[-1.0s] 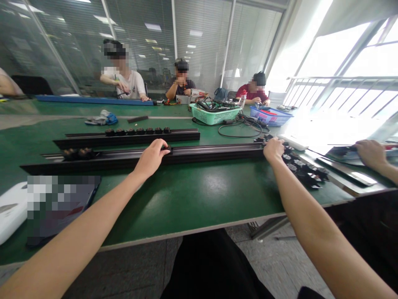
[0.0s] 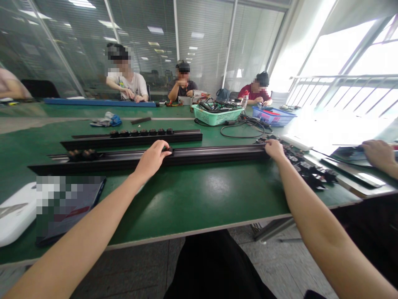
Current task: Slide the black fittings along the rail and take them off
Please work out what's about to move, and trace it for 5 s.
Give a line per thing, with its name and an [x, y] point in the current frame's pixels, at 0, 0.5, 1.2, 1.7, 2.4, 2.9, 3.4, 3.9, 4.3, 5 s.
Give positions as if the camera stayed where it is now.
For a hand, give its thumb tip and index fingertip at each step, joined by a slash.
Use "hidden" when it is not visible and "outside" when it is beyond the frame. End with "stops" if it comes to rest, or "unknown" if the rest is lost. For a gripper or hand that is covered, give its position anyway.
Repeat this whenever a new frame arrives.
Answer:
row of black fittings: [83, 154] [83, 154] [83, 154] [82, 156] [93, 159] [108, 157] [141, 155] [152, 154] stops
black fitting: [169, 149] [167, 150] [165, 150] [169, 152] [168, 153] [169, 152] [169, 153] [174, 152] [175, 151] [177, 151]
left hand: [170, 152]/[169, 151] [170, 152]/[169, 151] [163, 147]/[167, 147] [114, 138]/[101, 138] [114, 148]/[100, 147] [120, 149]/[106, 152] [141, 141]/[138, 150] [152, 145]/[149, 152] [162, 146]/[162, 148] [166, 151]/[165, 151]
right hand: [268, 145]/[264, 142] [235, 141]/[230, 137] [164, 155]/[168, 151] [163, 153]/[168, 152] [164, 154]/[168, 152] [164, 153]/[169, 151] [164, 153]/[168, 151] [172, 149]/[173, 149] [170, 153]/[175, 150] [171, 153]/[178, 150]

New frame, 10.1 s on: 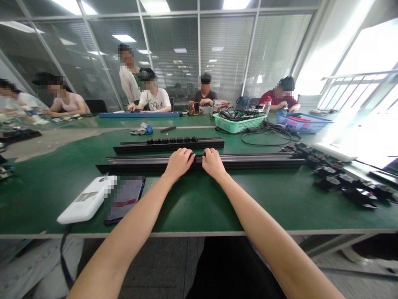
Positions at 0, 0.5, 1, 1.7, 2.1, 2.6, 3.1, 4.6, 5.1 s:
black fitting: [205, 155] [206, 155] [207, 155] [208, 155] [209, 156] [209, 155] [210, 155] [213, 155] [214, 155]
right hand: [206, 157]/[203, 154] [205, 157]/[203, 154] [206, 156]/[204, 154] [204, 156]/[209, 155] [205, 155]/[208, 155] [207, 155]/[209, 155] [209, 156]/[211, 154] stops

